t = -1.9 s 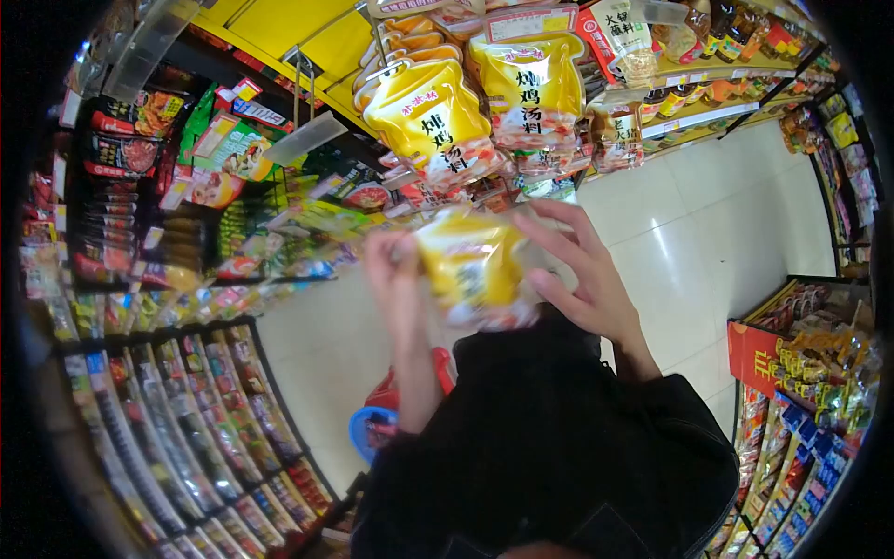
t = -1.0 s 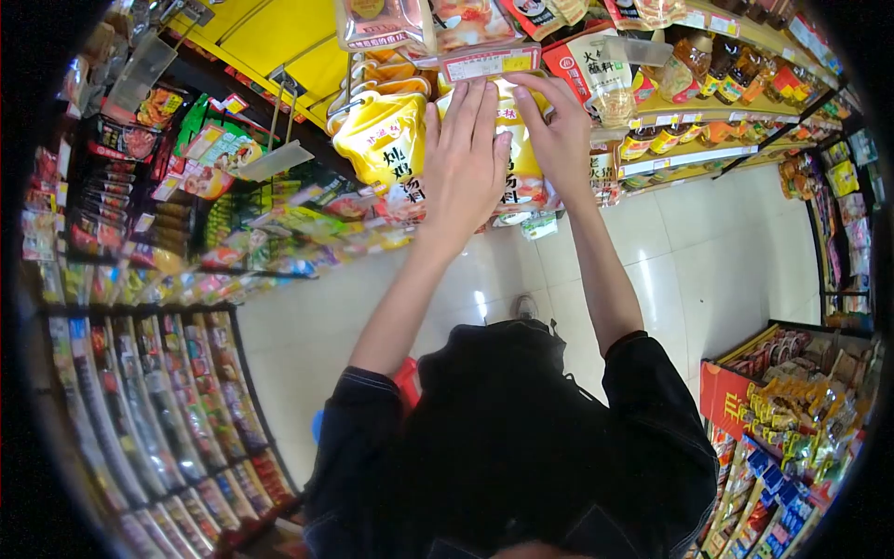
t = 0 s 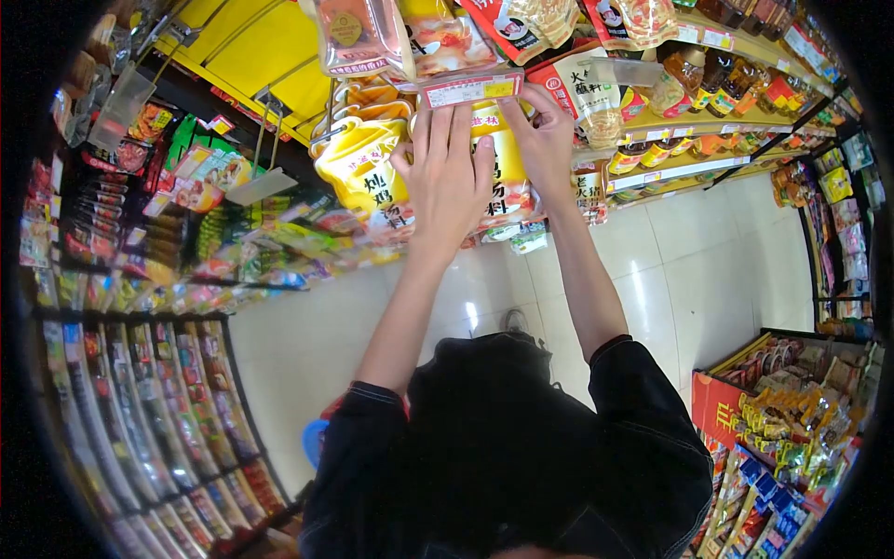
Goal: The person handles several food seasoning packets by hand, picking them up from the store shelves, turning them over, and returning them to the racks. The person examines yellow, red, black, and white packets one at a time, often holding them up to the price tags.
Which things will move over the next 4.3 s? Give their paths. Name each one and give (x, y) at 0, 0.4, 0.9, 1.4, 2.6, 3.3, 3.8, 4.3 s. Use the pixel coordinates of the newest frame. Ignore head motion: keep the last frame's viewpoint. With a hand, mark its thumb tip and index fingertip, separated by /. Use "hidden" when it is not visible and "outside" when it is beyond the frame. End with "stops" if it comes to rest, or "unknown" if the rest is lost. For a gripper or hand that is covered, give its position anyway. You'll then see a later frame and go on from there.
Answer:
left hand: (486, 143)/(466, 103) (487, 142)/(468, 104) (490, 135)/(466, 101) (488, 137)/(463, 104) (319, 328)/(321, 321) (266, 344)/(265, 338) (219, 328)/(219, 325) (218, 304)/(219, 301)
right hand: (500, 101)/(500, 90) (503, 102)/(503, 89) (508, 94)/(505, 83) (511, 101)/(510, 86) (324, 343)/(312, 370) (263, 361)/(267, 377) (222, 355)/(230, 366) (217, 333)/(224, 340)

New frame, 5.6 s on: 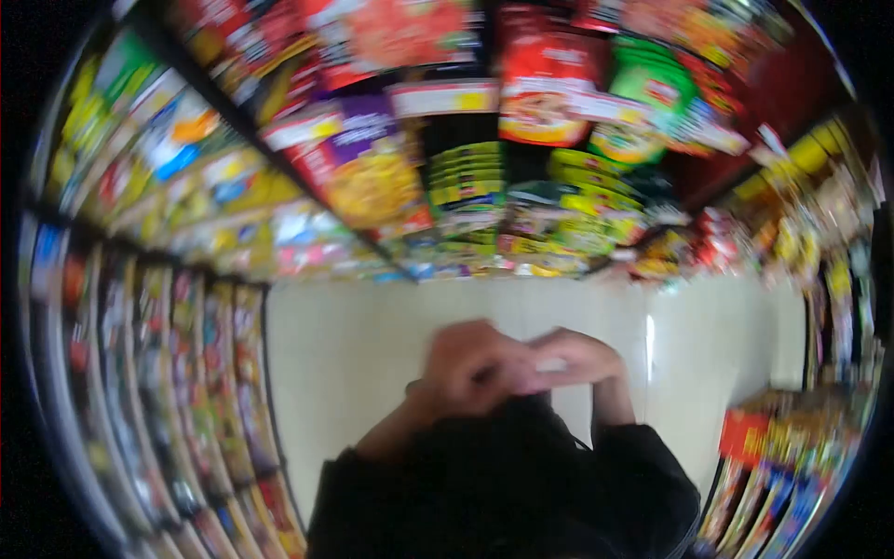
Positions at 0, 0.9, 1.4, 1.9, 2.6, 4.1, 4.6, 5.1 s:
red and black tomato hot pot base packet: (394, 25) (394, 25) (394, 25) (394, 25) (394, 25) outside outside (426, 19)
left hand: (516, 362)/(525, 356) (509, 538)/(540, 529) (389, 433)/(404, 437) (434, 367)/(446, 365) (346, 216)/(348, 214) (375, 267)/(363, 258) (404, 285)/(402, 276) (401, 283)/(399, 273)
right hand: (528, 390)/(520, 384) (463, 302)/(459, 306) (381, 300)/(383, 302) (383, 442)/(344, 440) (415, 356)/(404, 351) (422, 9)/outside outside outside

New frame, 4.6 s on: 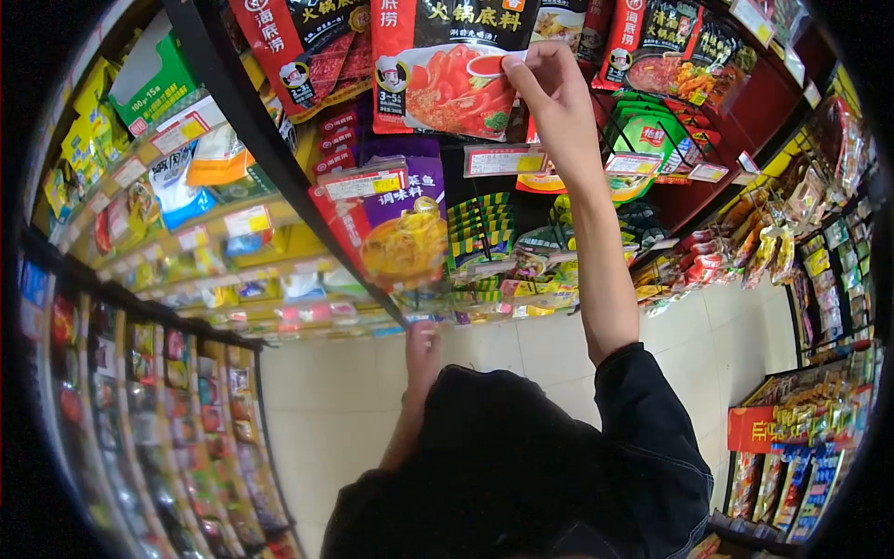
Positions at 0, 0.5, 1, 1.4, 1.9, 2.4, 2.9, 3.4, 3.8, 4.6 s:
red and black tomato hot pot base packet: (451, 56) (505, 86) (529, 168) (522, 278) (513, 242) (506, 208) (507, 199) (495, 181) (472, 132) (471, 127)
left hand: (435, 336)/(432, 327) (432, 335)/(430, 325) (444, 325)/(443, 322) (472, 250)/(479, 239) (505, 206)/(491, 198) (500, 169)/(481, 161) (496, 162)/(476, 151) (511, 226)/(508, 188) (530, 310)/(535, 292) (524, 342)/(529, 332)
right hand: (509, 62)/(517, 59) (571, 56)/(552, 45) (624, 178)/(616, 141) (565, 283)/(560, 266) (542, 262)/(545, 220) (514, 173)/(512, 166) (514, 166)/(513, 156) (502, 135)/(502, 131) (493, 105)/(498, 90) (463, 162)/(461, 145)

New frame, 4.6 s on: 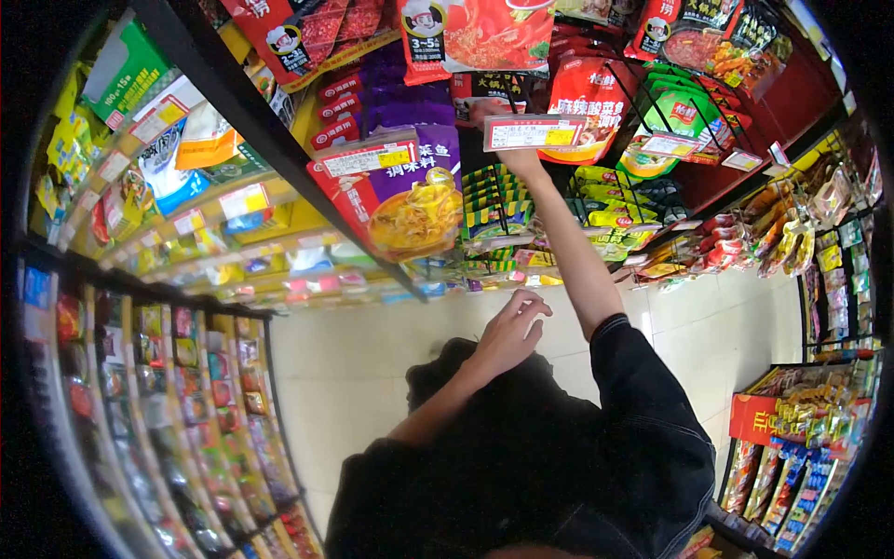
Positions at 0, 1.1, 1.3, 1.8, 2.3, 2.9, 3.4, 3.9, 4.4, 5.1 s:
right hand: (479, 129)/(477, 110) (750, 478)/(767, 436) (732, 529)/(742, 497) (772, 518)/(765, 462) (814, 474)/(793, 438) (804, 447)/(789, 439) (834, 407)/(825, 386) (850, 399)/(855, 363) (857, 385)/(864, 356) (761, 85)/(761, 73)

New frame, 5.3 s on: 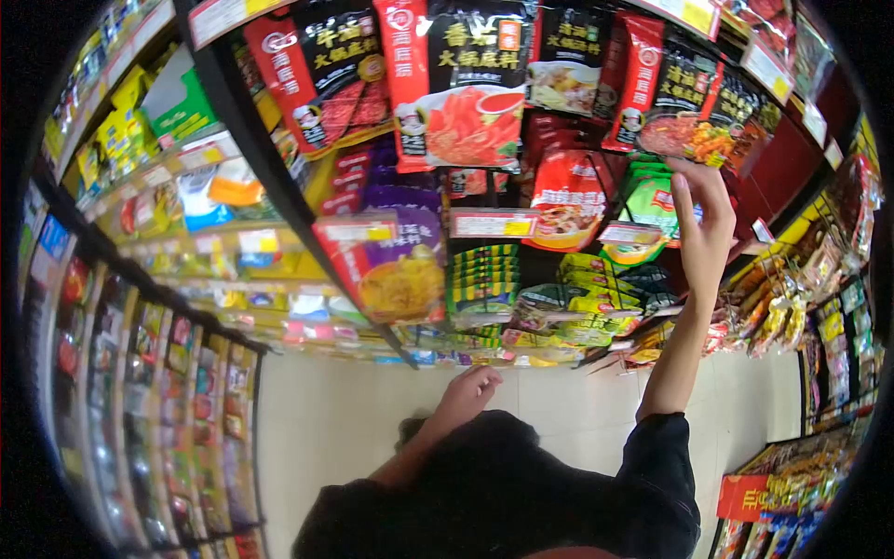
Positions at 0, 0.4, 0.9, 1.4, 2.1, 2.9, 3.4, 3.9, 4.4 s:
red and black beef tallow hot pot base packet: (324, 77) (324, 77) (334, 96) (341, 113) (232, 191) (513, 336) (505, 278) (495, 261) (483, 200)
left hand: (495, 385)/(496, 382) (323, 181)/(311, 156) (351, 141)/(299, 106) (341, 129)/(331, 128) (155, 264)/(151, 243) (475, 382)/(474, 359) (498, 248)/(491, 236) (486, 224)/(482, 213) (498, 306)/(501, 266)
right hand: (676, 180)/(673, 163) (644, 509)/(661, 492) outside (691, 557)/(702, 554) (682, 544)/(682, 545) (533, 301)/(539, 293) (521, 239)/(525, 228) (519, 226)/(521, 210) (505, 171)/(515, 165)

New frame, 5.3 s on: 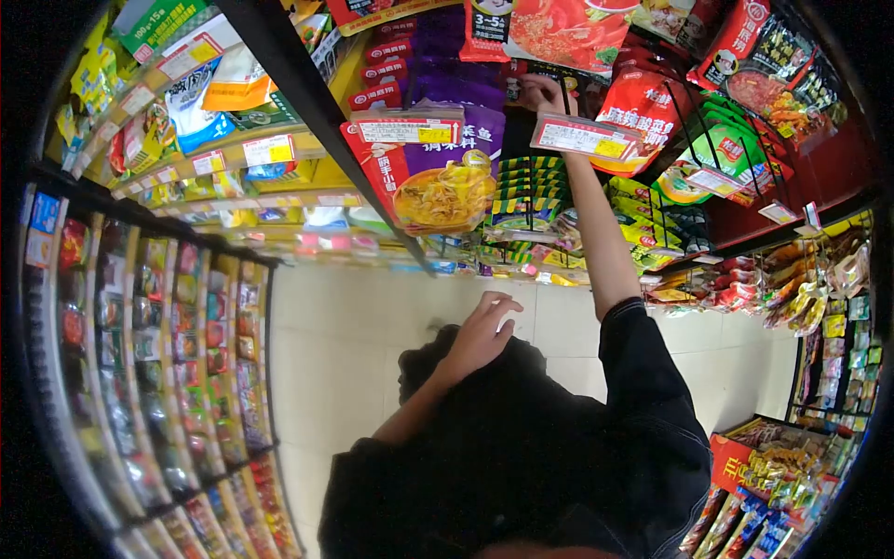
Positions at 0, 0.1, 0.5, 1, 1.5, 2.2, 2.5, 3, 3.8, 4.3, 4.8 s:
red and black beef tallow hot pot base packet: (531, 87) (521, 82) (527, 83) (540, 71) stops
red and black tomato hot pot base packet: (548, 24) (548, 24) (548, 24) (548, 24) outside outside (572, 21) (589, 294) (570, 201) (562, 178) (561, 153)
left hand: (511, 324)/(518, 309) (505, 324)/(511, 309) (489, 323)/(495, 310) (498, 318)/(507, 314) outside outside outside (558, 322)/(556, 293) (570, 160)/(554, 140) (568, 131)/(541, 113) (553, 148)/(560, 114)
right hand: (530, 84)/(524, 78) (533, 75)/(527, 72) (535, 67)/(532, 64) (558, 202)/(549, 200) (570, 276)/(563, 273) (565, 282)/(558, 278) (574, 282)/(568, 278) (673, 289)/(641, 238) (591, 165)/(608, 153) (595, 147)/(618, 128) (580, 107)/(602, 105)

